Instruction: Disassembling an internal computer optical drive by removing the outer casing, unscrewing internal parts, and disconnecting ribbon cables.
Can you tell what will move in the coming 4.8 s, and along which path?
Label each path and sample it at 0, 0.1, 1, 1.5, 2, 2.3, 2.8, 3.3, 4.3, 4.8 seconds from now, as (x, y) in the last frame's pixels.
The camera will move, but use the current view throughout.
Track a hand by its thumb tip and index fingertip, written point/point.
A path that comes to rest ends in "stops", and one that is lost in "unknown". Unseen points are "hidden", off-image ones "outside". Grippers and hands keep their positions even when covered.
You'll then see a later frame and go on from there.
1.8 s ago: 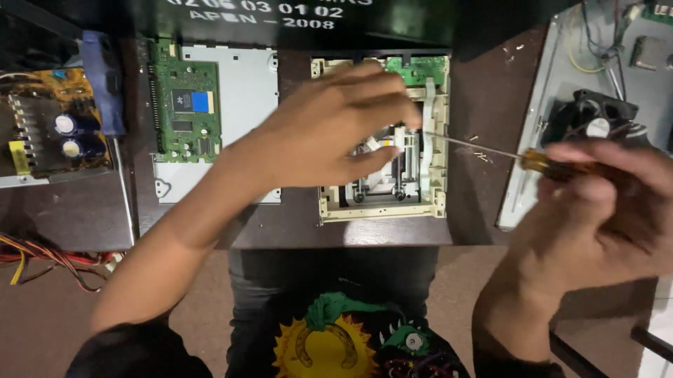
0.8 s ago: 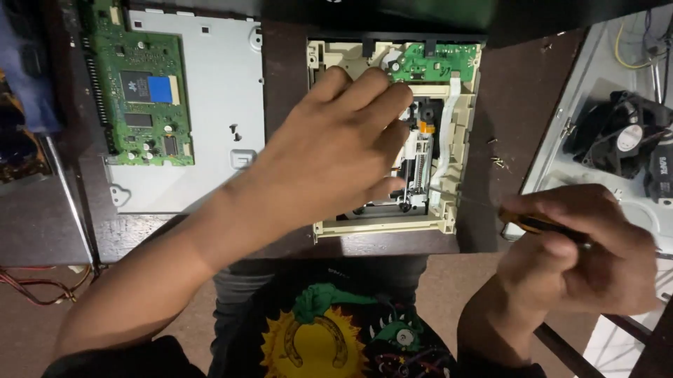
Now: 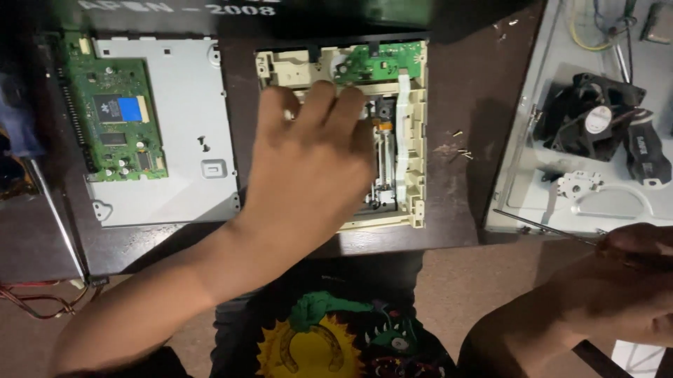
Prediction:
yellow-handled screwdriver: (594, 243) (604, 247) (535, 252) (431, 207) (411, 217) (425, 226) (397, 216) (412, 208) (425, 218) (433, 224)
left hand: (337, 136)/(342, 153) (335, 142)/(342, 152) (471, 182)/(482, 176) (391, 206)/(405, 204) (382, 208)/(388, 208) (381, 220)/(384, 213) (377, 215)/(393, 210) (384, 210)/(383, 197) (369, 206)/(398, 198) (378, 201)/(363, 203)
right hand: outside/(630, 275) outside/(638, 276) (606, 289)/(588, 250) (451, 221)/(450, 191) (412, 242)/(421, 214) (423, 251)/(454, 231) (453, 242)/(425, 229) (411, 241)/(460, 234) (449, 219)/(432, 233) (466, 261)/(436, 232)

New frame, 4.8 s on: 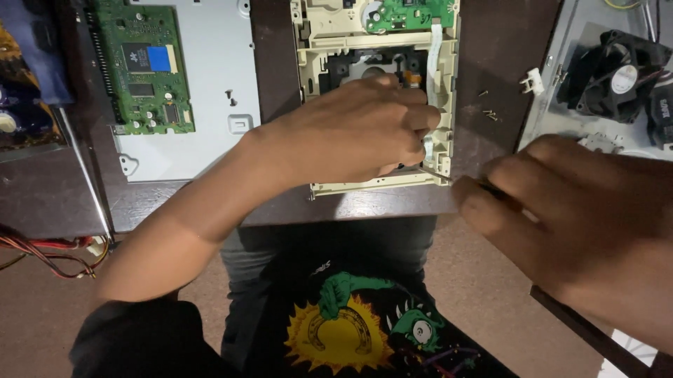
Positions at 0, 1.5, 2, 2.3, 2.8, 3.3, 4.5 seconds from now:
yellow-handled screwdriver: (463, 182) hidden (438, 173) (440, 173) (442, 173) (450, 178) (449, 201)
left hand: (402, 165)/(387, 168) (404, 162)/(394, 164) (416, 166)/(416, 171) (416, 174)/(414, 173) (389, 149)/(403, 163) (383, 167)/(409, 155) (379, 145)/(383, 172)
right hand: (495, 217)/(466, 188) (467, 187)/(447, 175) (453, 184)/(459, 176) (461, 203)/(439, 165) (458, 190)/(469, 180) (467, 207)/(466, 165) (479, 229)/(467, 200)

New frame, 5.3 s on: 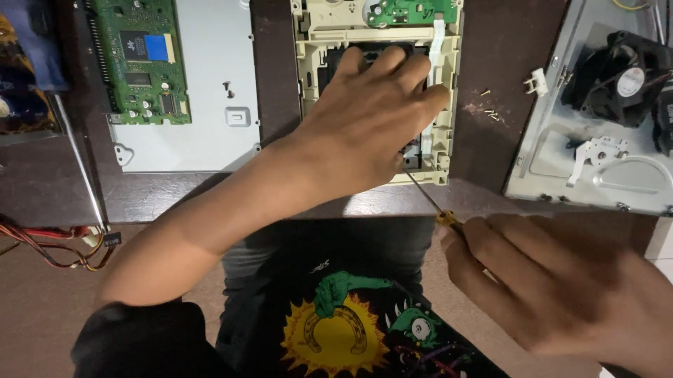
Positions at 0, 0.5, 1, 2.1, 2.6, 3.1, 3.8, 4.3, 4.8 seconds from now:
yellow-handled screwdriver: (447, 218) (547, 246) (595, 259) (586, 247) (587, 260) (443, 197) (389, 174) (393, 185) hidden
left hand: (377, 143)/(421, 116) (392, 187)/(396, 174) (406, 173)/(383, 167) (488, 25)/(502, 60) (482, 40)/(521, 47) (366, 141)/(381, 146) (342, 146)/(363, 167) (342, 154)/(339, 175) (357, 161)/(356, 174)

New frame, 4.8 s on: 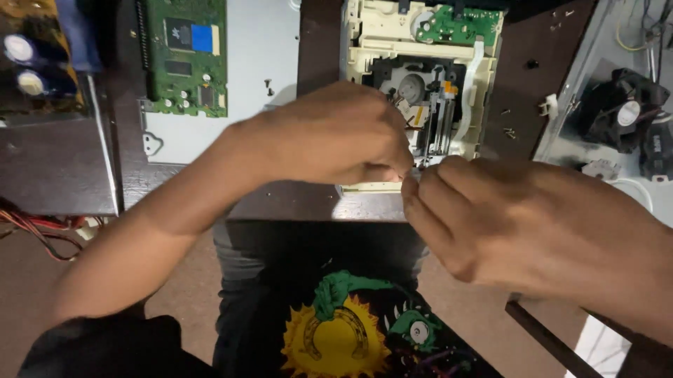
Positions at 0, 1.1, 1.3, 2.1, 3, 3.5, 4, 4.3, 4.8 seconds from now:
yellow-handled screwdriver: hidden hidden (444, 187) hidden (448, 179) (529, 248) (580, 260) (636, 259) (647, 274)
small black screw: hidden hidden hidden hidden hidden (414, 175) (427, 186) (475, 180) hidden
left hand: (394, 165)/(392, 178) (392, 178)/(391, 181) (397, 176)/(395, 178) (376, 160)/(375, 166) (386, 168)/(387, 166) (416, 175)/(403, 177) (429, 182)/(424, 181) (458, 181)/(480, 183) (533, 63)/(546, 85)
right hand: (474, 174)/(446, 182) (444, 200)/(423, 199) (420, 216)/(421, 182) (437, 180)/(438, 173) (449, 207)/(461, 189) (540, 272)/(529, 252) (596, 271)/(586, 254) (630, 272)/(636, 263) (643, 277)/(643, 279)

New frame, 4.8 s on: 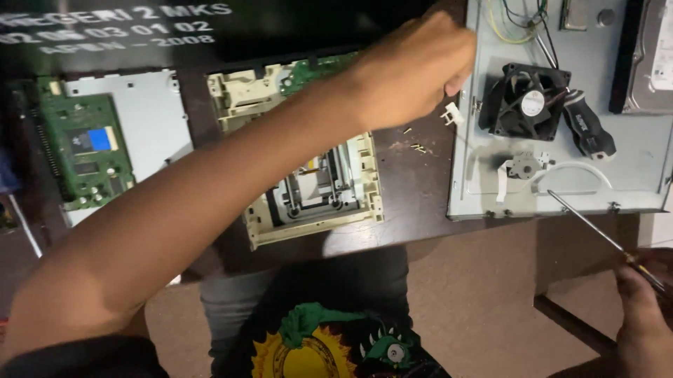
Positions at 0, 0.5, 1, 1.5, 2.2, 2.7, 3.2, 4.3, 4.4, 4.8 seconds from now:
yellow-handled screwdriver: (629, 258) (615, 255) (618, 273) (422, 224) (403, 219) (408, 220) hidden (385, 211) (388, 208) (395, 208)
laser pickup assembly with ribbon cable: (310, 166) (310, 166) (310, 166) (310, 166) (314, 149) (301, 145) (317, 159) (329, 174) (331, 177) (378, 188)
left hand: (422, 83)/(437, 102) (432, 60)/(452, 73) (415, 66)/(447, 77) (257, 173)/(286, 193) (280, 174)/(327, 136) (265, 166)/(320, 138) (303, 175)/(321, 133) (319, 176)/(330, 138) (314, 174)/(329, 142) (288, 167)/(321, 142)
right hand: (623, 264)/(627, 265) (610, 258)/(612, 293) (604, 277)/(613, 292) (412, 220)/(422, 219) (414, 211)/(436, 203) (390, 217)/(407, 204) (323, 185)/(348, 173) (344, 185)/(355, 200) (348, 187)/(359, 201) (391, 180)/(396, 170)

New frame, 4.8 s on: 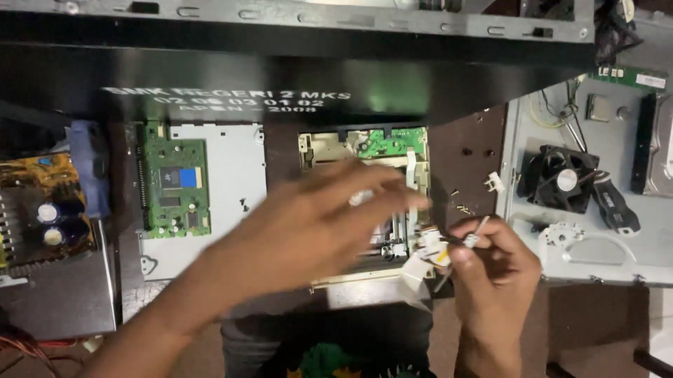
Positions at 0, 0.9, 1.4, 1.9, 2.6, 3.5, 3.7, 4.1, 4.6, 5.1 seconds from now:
yellow-handled screwdriver: (457, 270) (471, 270) (468, 264) (452, 250) hidden hidden hidden hidden hidden hidden
laser pickup assembly with ribbon cable: (442, 249) (521, 245) (496, 248) (472, 268) (469, 281) (473, 269) (472, 266) (470, 276) (476, 286) (469, 269)
thin metal guide rod: hidden (405, 237) (372, 196) (441, 229) (453, 261) (462, 242) hidden hidden hidden (457, 251)
left hand: (362, 222)/(404, 207) (407, 234)/(403, 228) (375, 191)/(358, 186) (446, 235)/(450, 207) (468, 261)/(489, 238) (450, 271)/(488, 218) (444, 277)/(490, 235) (434, 267)/(485, 263) (432, 259)/(480, 272) (438, 275)/(486, 234)
right hand: (456, 244)/(457, 233) (545, 244)/(529, 226) (522, 244)/(507, 226) (488, 269)/(479, 256) (483, 278)/(468, 261) (488, 267)/(479, 248) (489, 273)/(484, 253) (475, 282)/(486, 265) (475, 289)/(489, 273) (485, 275)/(477, 258)

